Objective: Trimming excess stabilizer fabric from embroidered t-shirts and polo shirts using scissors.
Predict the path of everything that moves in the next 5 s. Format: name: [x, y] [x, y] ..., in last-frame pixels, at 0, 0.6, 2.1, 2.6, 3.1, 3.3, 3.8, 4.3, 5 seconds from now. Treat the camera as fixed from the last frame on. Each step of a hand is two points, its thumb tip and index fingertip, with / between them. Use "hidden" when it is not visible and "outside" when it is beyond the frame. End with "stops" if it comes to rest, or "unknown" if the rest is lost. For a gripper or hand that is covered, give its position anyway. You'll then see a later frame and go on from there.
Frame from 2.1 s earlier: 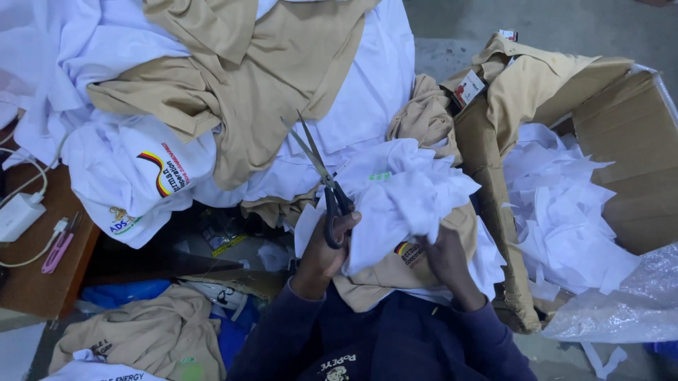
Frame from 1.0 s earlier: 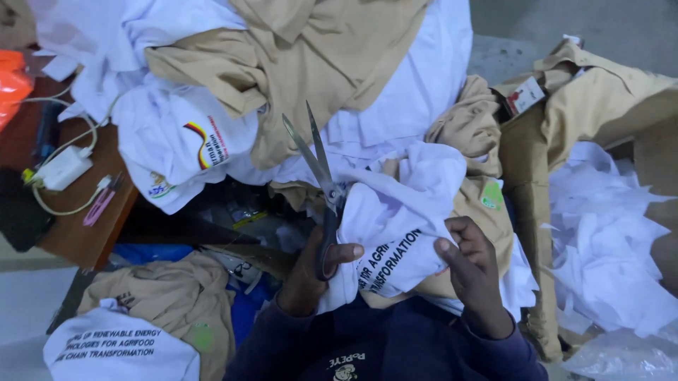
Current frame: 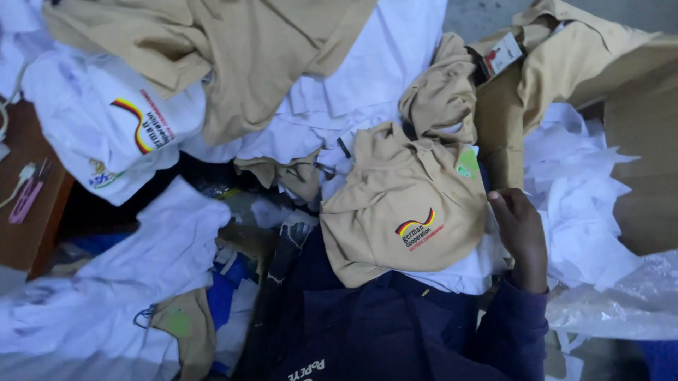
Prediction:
large black-handled scissors: [323, 181] [379, 175] [426, 175] [406, 277] [410, 280] [419, 281] [392, 278] [390, 278] hidden
white t-shirt with black lettering: [266, 221] [179, 247] stops
beige embroidered polo shirt: [403, 210] [430, 206] [472, 135] [443, 175] [337, 180] [335, 188] [353, 185] [388, 182] [509, 165]
pink thread snips: [27, 198] [27, 198] [27, 198] [27, 198] [27, 198] [27, 198] [27, 198] [27, 198] [389, 271]
right hand: [491, 195]/[492, 199] [440, 252]/[436, 264] [423, 234]/[432, 208] [496, 206]/[497, 184] [447, 194]/[454, 162] [418, 224]/[439, 180] [430, 224]/[433, 195] [453, 232]/[451, 219] [460, 270]/[467, 228]

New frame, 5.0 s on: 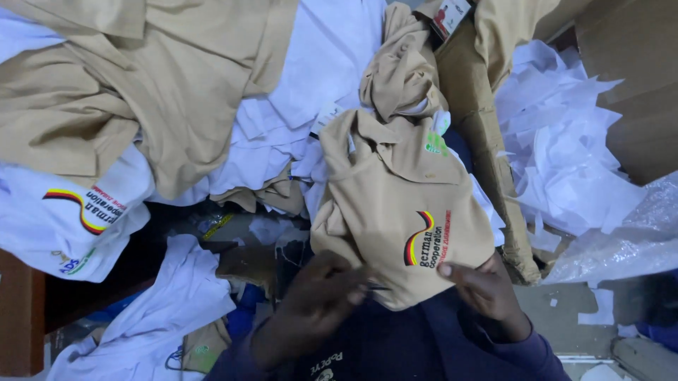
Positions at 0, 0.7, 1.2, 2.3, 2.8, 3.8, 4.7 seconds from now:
beige embroidered polo shirt: [403, 212] [399, 198] [397, 195] [396, 196] [394, 194] [393, 194] [387, 202]
pink thread snips: [371, 286] [385, 250] [389, 247] [401, 247] [398, 245] [410, 241] hidden
left hand: [361, 292]/[374, 271] [398, 259]/[406, 236] [390, 260]/[405, 237] [395, 255]/[407, 237] [393, 253]/[401, 236] [405, 256]/[409, 234] [221, 233]/[220, 210]
right hand: [440, 267]/[439, 217] [432, 258]/[431, 227] [432, 258]/[431, 222] [429, 260]/[424, 229] [423, 257]/[419, 232] [420, 262]/[420, 229] [413, 262]/[411, 232]

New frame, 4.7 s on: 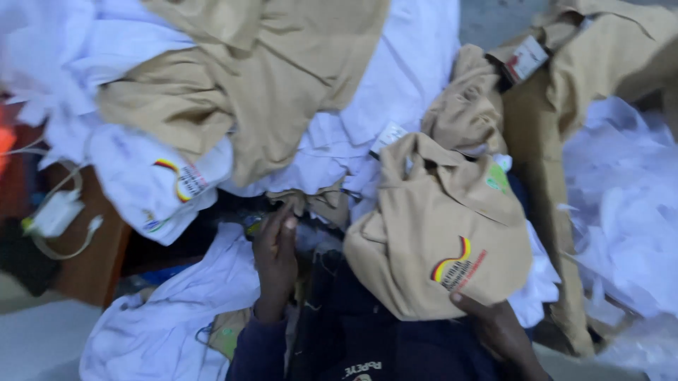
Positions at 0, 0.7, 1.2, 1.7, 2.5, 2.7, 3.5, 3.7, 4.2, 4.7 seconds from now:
beige embroidered polo shirt: [440, 233] [469, 220] [476, 198] [475, 204] [476, 211] [485, 194] [462, 190] [469, 197] [459, 209] [459, 210]
white stabilizer sheet: hidden hidden hidden hidden [465, 275] [479, 251] [486, 262] [490, 269] [572, 220] [500, 252]
left hand: [289, 222]/[292, 202] [100, 238]/[97, 233] [453, 283]/[466, 223] [479, 245]/[491, 228] [440, 251]/[446, 247] [452, 239]/[433, 201] [460, 288]/[467, 255] [439, 264]/[447, 261] [422, 314]/[421, 304] [381, 315]/[398, 286]
right hand: [455, 297]/[458, 268] [554, 235]/[542, 214] [550, 197]/[534, 186] [477, 260]/[462, 263] [469, 309]/[485, 294] [502, 269]/[503, 274] [464, 314]/[457, 304] [502, 316]/[543, 270] [614, 245]/[616, 295] [508, 280]/[496, 262]

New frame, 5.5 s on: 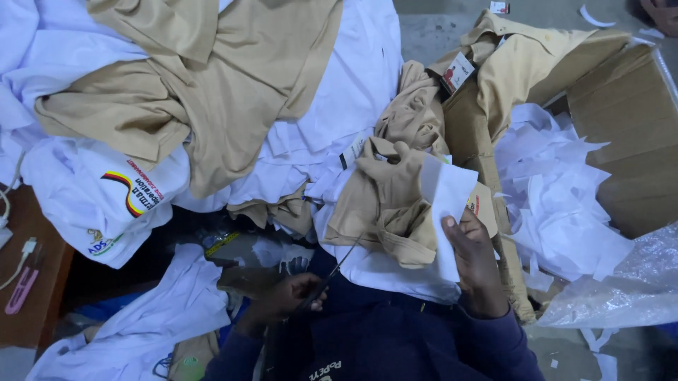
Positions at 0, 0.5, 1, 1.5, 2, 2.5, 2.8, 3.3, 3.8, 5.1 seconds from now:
large black-handled scissors: [337, 268] [385, 287] [382, 276] [391, 272] [392, 263] [395, 261] [393, 258] [368, 266] [359, 286] [369, 295]
beige embroidered polo shirt: [392, 206] [393, 198] [385, 197] [384, 198] [378, 200] [375, 196] [373, 196] [389, 196] [403, 210] [403, 208]
white stabilizer sheet: [447, 206] [446, 173] [437, 174] [438, 182] [434, 186] [430, 203] [426, 215] [431, 230] [445, 257] [419, 283]
left hand: [321, 306]/[326, 289] [362, 332]/[366, 315] [378, 319]/[374, 307] [389, 315]/[385, 296] [389, 301]/[380, 291] [393, 297]/[383, 279] [393, 294]/[380, 272] [341, 297]/[335, 287] [322, 318]/[328, 285] [349, 331]/[342, 311]
right hand: [446, 217]/[438, 200] [451, 176]/[443, 169] [441, 179]/[437, 193] [442, 199]/[438, 203] [431, 210]/[431, 207] [426, 232]/[430, 226] [420, 243]/[432, 229] [431, 239]/[453, 245] [442, 250]/[436, 232] [424, 299]/[422, 275]

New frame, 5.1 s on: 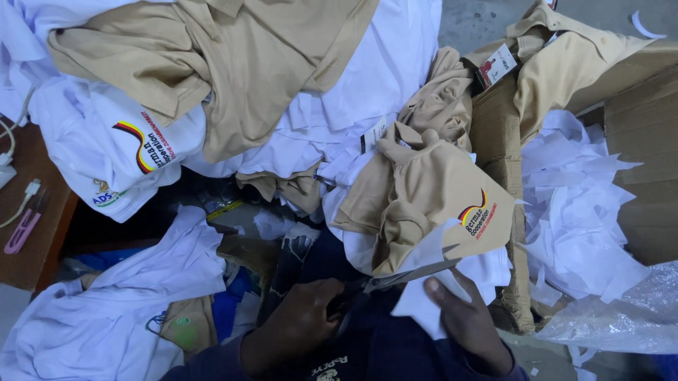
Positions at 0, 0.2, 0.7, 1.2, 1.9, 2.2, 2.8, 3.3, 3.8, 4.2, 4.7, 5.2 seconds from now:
large black-handled scissors: [374, 284] [374, 282] [367, 285] [376, 289] [388, 286] [385, 283] [389, 295] [392, 291] [398, 290] [397, 291] [392, 286] [387, 263]
beige embroidered polo shirt: [424, 201] [424, 202] [425, 193] [426, 195] [422, 199] [423, 196] [442, 195] [437, 195] [432, 196] [433, 197] [434, 199] [439, 201]
white stabilizer sheet: [429, 280] [440, 276] [456, 268] [445, 268] [436, 283] [441, 300] [507, 288] [470, 283] [470, 297] [463, 299] [446, 303] [415, 313]
left hand: [350, 317]/[345, 296] [333, 304]/[341, 286] [338, 317]/[343, 280] [354, 320]/[348, 302] [373, 316]/[363, 296] [347, 311]/[353, 289] [353, 317]/[365, 287] [372, 317]/[370, 298] [374, 320]/[372, 299] [379, 323]/[376, 293] [369, 318]/[366, 294] [382, 310]/[377, 279]
right hand: [431, 297]/[433, 273] [484, 250]/[423, 235] [465, 253]/[450, 247] [447, 264]/[435, 250] [433, 281]/[426, 268] [440, 283]/[433, 259] [516, 278]/[528, 315] [474, 278]/[470, 289] [468, 288]/[471, 308] [460, 290]/[451, 273] [441, 301]/[451, 320] [412, 314]/[395, 283]

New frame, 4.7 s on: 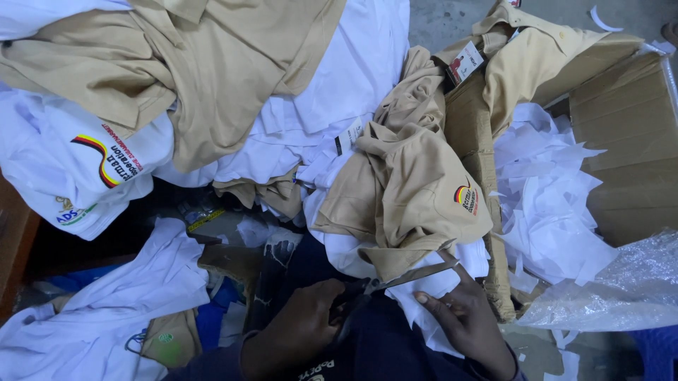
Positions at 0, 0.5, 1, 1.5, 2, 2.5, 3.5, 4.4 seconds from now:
large black-handled scissors: [373, 286] [365, 262] [378, 155] [405, 138] [430, 209] [381, 206] [370, 197] [336, 178]
beige embroidered polo shirt: [408, 196] [413, 198] [413, 198] [429, 209] [404, 211] [414, 217] [402, 220] [396, 220]
white stabilizer sheet: [426, 298] [396, 310] [547, 178] hidden hidden hidden hidden hidden
left hand: [351, 320]/[348, 296] [362, 310]/[356, 280] [376, 199]/[369, 181] [406, 168]/[403, 151] [413, 263]/[407, 244] [404, 259]/[380, 242] [392, 243]/[374, 243] [369, 205]/[340, 183]
right hand: [420, 297]/[431, 315] [392, 312]/[374, 282] [586, 183]/[611, 192] [444, 227]/[448, 209] [434, 228]/[388, 239] [427, 273]/[417, 265] [459, 235]/[441, 219] [407, 232]/[400, 227]

